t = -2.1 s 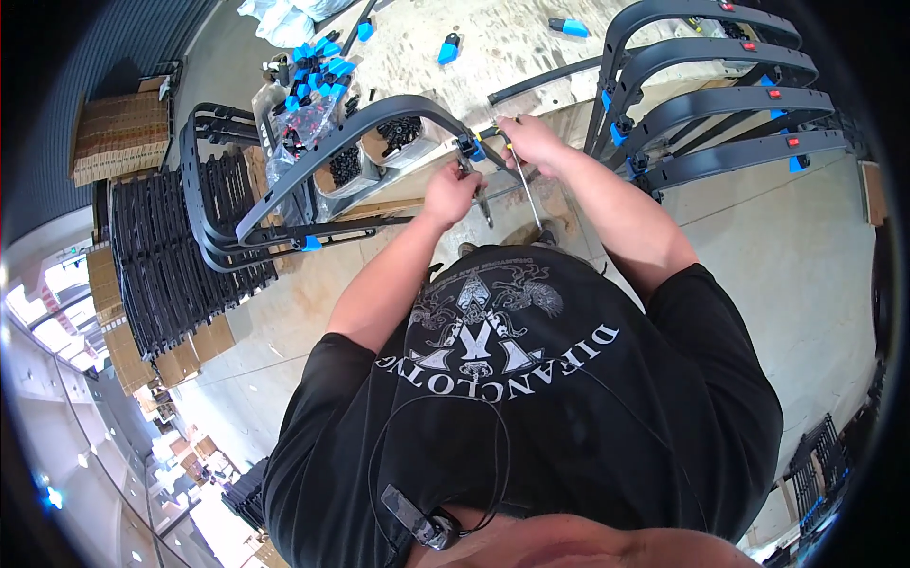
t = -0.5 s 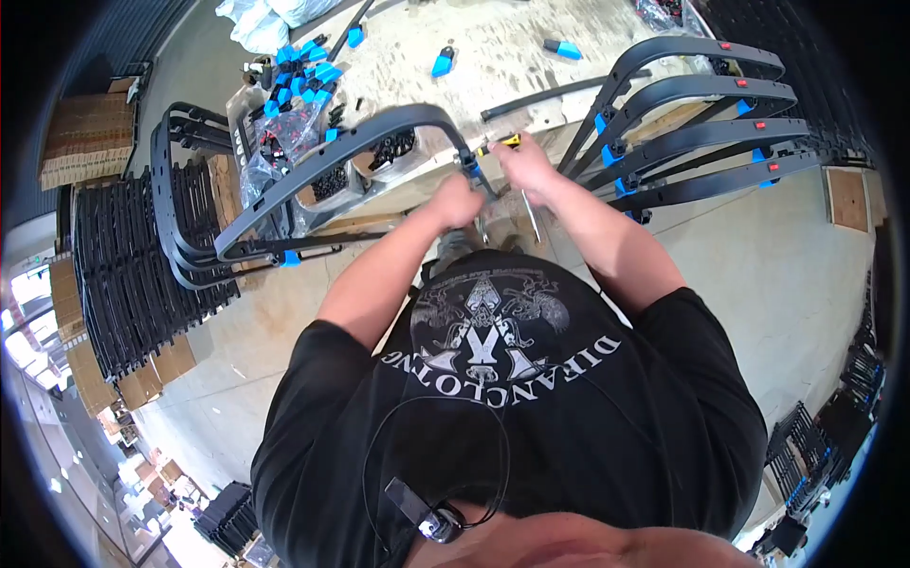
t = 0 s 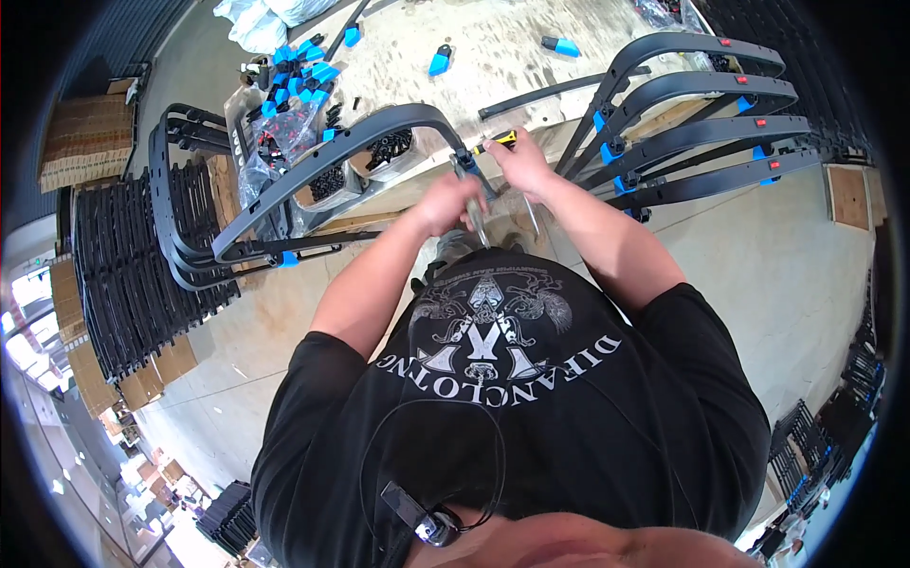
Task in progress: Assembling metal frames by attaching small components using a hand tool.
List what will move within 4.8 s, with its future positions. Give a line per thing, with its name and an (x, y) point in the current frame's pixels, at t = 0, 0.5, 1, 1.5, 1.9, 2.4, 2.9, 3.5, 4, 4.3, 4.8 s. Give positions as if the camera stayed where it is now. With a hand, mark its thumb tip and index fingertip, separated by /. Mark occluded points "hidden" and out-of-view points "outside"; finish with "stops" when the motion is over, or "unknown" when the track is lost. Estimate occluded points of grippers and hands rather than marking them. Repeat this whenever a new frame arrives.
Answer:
yellow and black T-handle wrench: (509, 141) (510, 143) (506, 140) (504, 141) (506, 142) (505, 141) (505, 147) (486, 141) (525, 185) (436, 171) (412, 125)
silver ratchet wrench: (473, 209) (477, 216) (447, 200) (479, 228) (480, 229) (477, 228) (479, 227) (400, 226) (333, 187) (348, 181) (342, 176)
left hand: (482, 197)/(482, 204) (474, 189)/(462, 191) (469, 182)/(472, 191) (477, 189)/(461, 190) (475, 191)/(464, 192) (475, 188)/(455, 189) (481, 187)/(454, 181) (408, 208)/(406, 213) (347, 199)/(339, 182) (371, 181)/(357, 161) (348, 262)/(351, 256)
right hand: (487, 149)/(505, 150) (488, 148)/(505, 149) (485, 147)/(502, 146) (485, 148)/(503, 145) (485, 147)/(504, 140) (485, 147)/(491, 146) (496, 200)/(512, 202) (480, 155)/(483, 134) (512, 187)/(531, 178) (413, 188)/(425, 174) (466, 204)/(480, 193)

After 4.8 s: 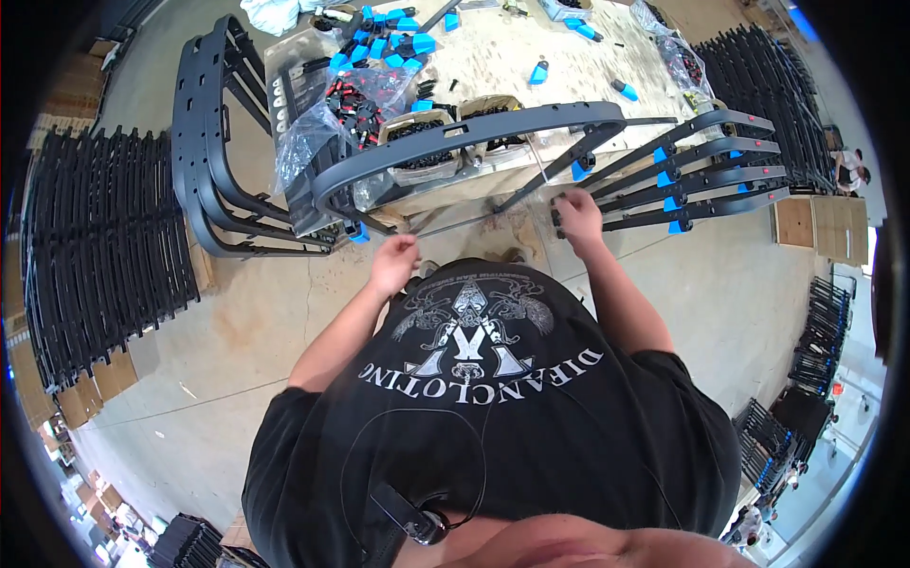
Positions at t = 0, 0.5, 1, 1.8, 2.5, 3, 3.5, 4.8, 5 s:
black U-shaped metal frame: (481, 128) (478, 132) (473, 140) (469, 144) (472, 159) (466, 163) (458, 151) (469, 142) (469, 142)
red and black plastic latch: hidden hidden hidden hidden hidden hidden hidden (362, 92) (408, 96)
left hand: (416, 248)/(415, 242) (367, 217)/(348, 222) (367, 246)/(356, 259) (365, 227)/(343, 221) (373, 232)/(363, 220) (372, 235)/(361, 243) (367, 238)/(352, 220) (363, 100)/(363, 89) (415, 107)/(417, 86)
right hand: (560, 202)/(566, 195) (566, 163)/(579, 161) (571, 183)/(589, 193) (561, 181)/(568, 177) (565, 191)/(571, 181) (571, 192)/(578, 173) (427, 18)/(431, 9) (427, 86)/(429, 82) (428, 81)/(430, 77)

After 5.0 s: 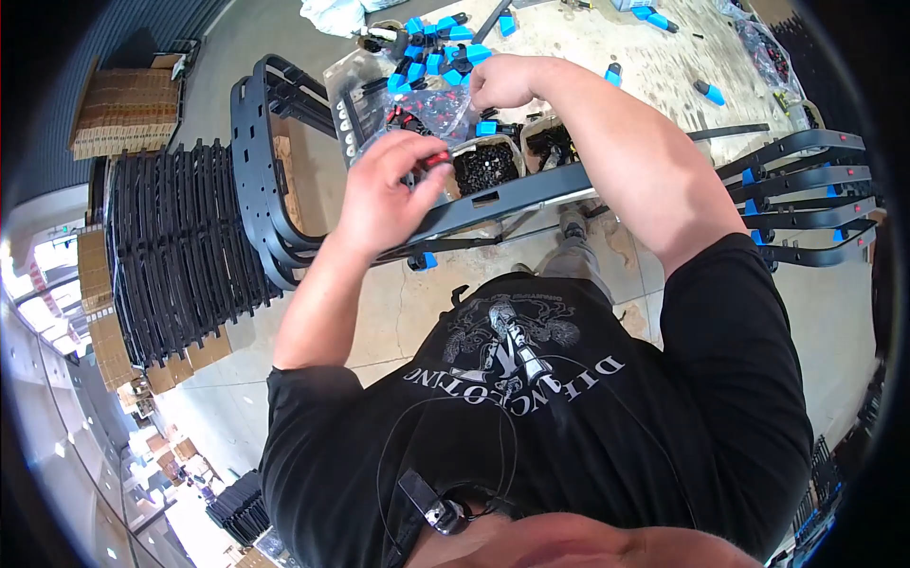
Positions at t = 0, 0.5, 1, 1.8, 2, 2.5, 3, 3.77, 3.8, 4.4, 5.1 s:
black U-shaped metal frame: (512, 195) (520, 188) (522, 189) (520, 189) (519, 184) (512, 246) (615, 311) (835, 306) (838, 302) (856, 251) (842, 260)
red and black plastic latch: (434, 160) (482, 190) (484, 196) (485, 197) (490, 191) (487, 245) (594, 313) (832, 317) (835, 311) (855, 261) (858, 265)
left hand: (443, 171)/(441, 148) (482, 208)/(468, 195) (476, 210)/(476, 198) (475, 228)/(468, 191) (442, 237)/(414, 213) (423, 255)/(405, 247) (515, 311)/(503, 301) (796, 338)/(789, 322) (800, 333)/(793, 318) (833, 280)/(823, 269) (669, 321)/(664, 299)
right hand: (477, 111)/(481, 103) (482, 104)/(487, 99) (478, 101)/(483, 93) (484, 100)/(488, 96) (491, 97)/(496, 92) (487, 174)/(498, 166) (663, 249)/(668, 215) (876, 339)/(872, 327) unknown

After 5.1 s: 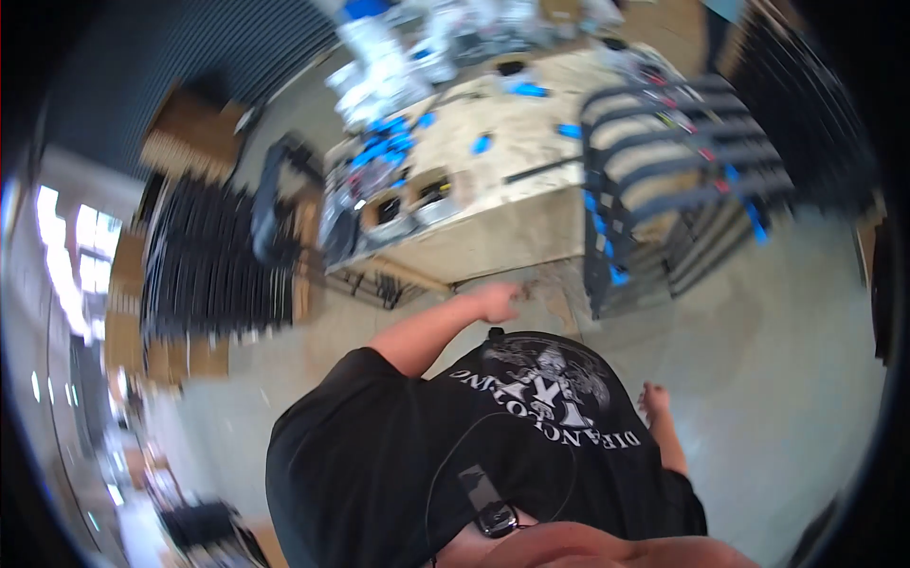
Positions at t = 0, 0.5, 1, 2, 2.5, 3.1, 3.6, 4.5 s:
black U-shaped metal frame: (262, 206) (262, 206) (254, 206) (253, 323) (274, 318) (302, 295) (336, 246) (362, 203)
left hand: (514, 314)/(513, 299) (319, 286)/(320, 288) (263, 218)/(276, 221) (319, 326)/(327, 334) (358, 315)/(352, 306) (244, 306)/(248, 310) (264, 254)/(268, 267) (296, 238)/(302, 248)
right hand: (644, 384)/(642, 391) (609, 339)/(612, 345) (486, 315)/(498, 312) (433, 265)/(444, 269) (345, 312)/(348, 308) (391, 299)/(392, 290) (445, 241)/(445, 225) (437, 178)/(435, 168)

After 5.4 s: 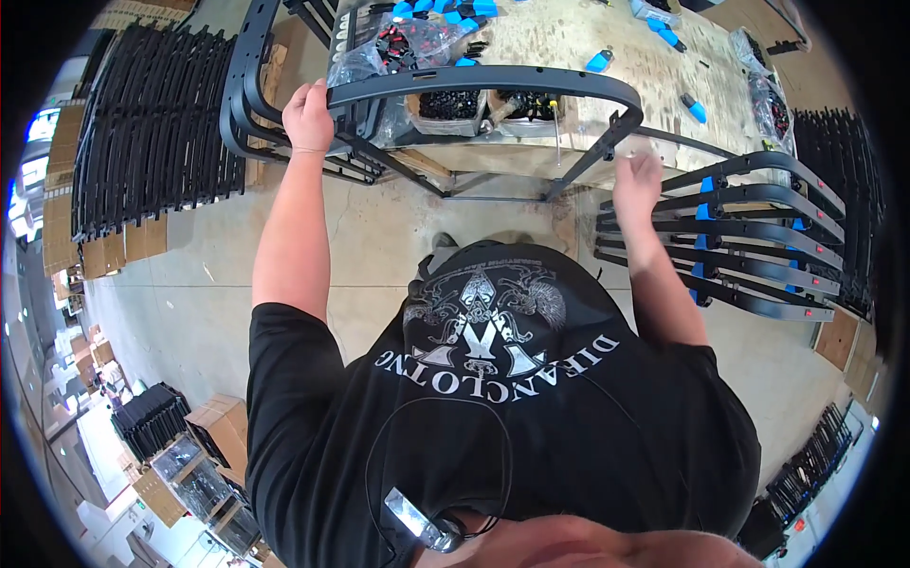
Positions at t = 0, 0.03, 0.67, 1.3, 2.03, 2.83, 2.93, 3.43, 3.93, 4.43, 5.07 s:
black U-shaped metal frame: (476, 77) (479, 75) (422, 82) (415, 84) (423, 81) (425, 81) (420, 83) (435, 78) stops
left hand: (323, 81)/(329, 96) (324, 80)/(329, 96) (378, 62)/(374, 72) (380, 72)/(374, 78) (378, 70)/(371, 78) (375, 72)/(369, 79) (374, 74)/(368, 81) (402, 50)/(404, 49) (527, 104)/(547, 107) (562, 122)/(571, 126) (473, 20)/(471, 22)
right hand: (624, 156)/(632, 155) (618, 174)/(625, 173) (449, 102)/(453, 97) (446, 105)/(448, 98) (454, 107)/(453, 98) outside outside outside/(458, 3) outside outside outside

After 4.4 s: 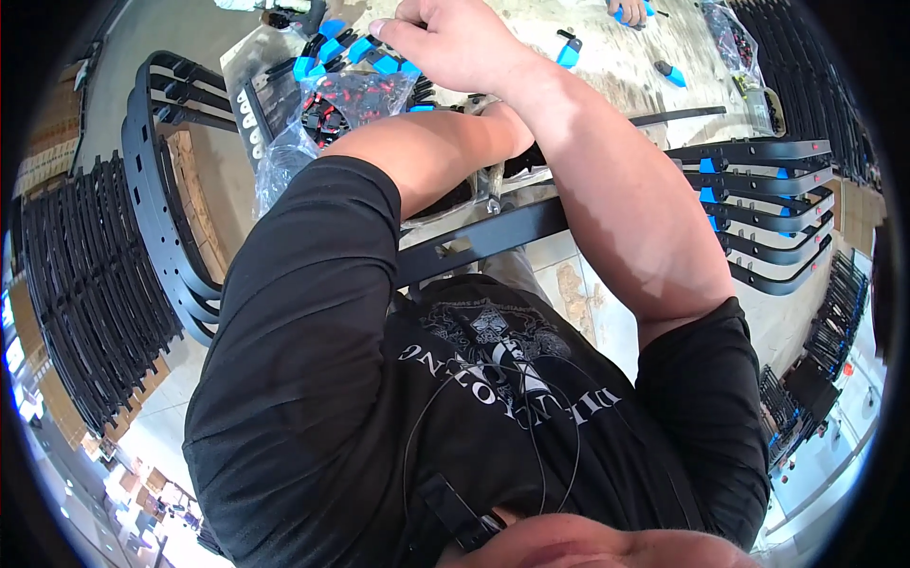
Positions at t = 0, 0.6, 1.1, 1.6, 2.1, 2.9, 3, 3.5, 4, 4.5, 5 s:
blue and black plastic connector: hidden hidden hidden hidden hidden hidden (377, 17) (236, 416) (381, 342) (427, 252) (468, 195)
blue and black plastic connector: hidden hidden hidden hidden hidden hidden hidden (255, 377) (388, 346) (426, 262) (453, 244)
small black bolts: hidden hidden (439, 12) hidden hidden hidden hidden hidden hidden hidden (633, 289)
left hand: (541, 133)/(549, 131) (425, 70)/(420, 69) outside (375, 101)/(367, 106) (428, 45)/(427, 31) (390, 31)/(382, 28) (388, 18)/(371, 19) (186, 358)/(202, 299) (362, 326)/(374, 326) (407, 243)/(420, 244) (442, 236)/(448, 238)
right hand: (385, 23)/(404, 43) outside/(439, 9) outside outside/(414, 3) outside/(426, 0) (380, 8)/(397, 36) (400, 4)/(417, 16) (391, 3)/(413, 11) outside (675, 251)/(674, 279) (637, 250)/(637, 275)

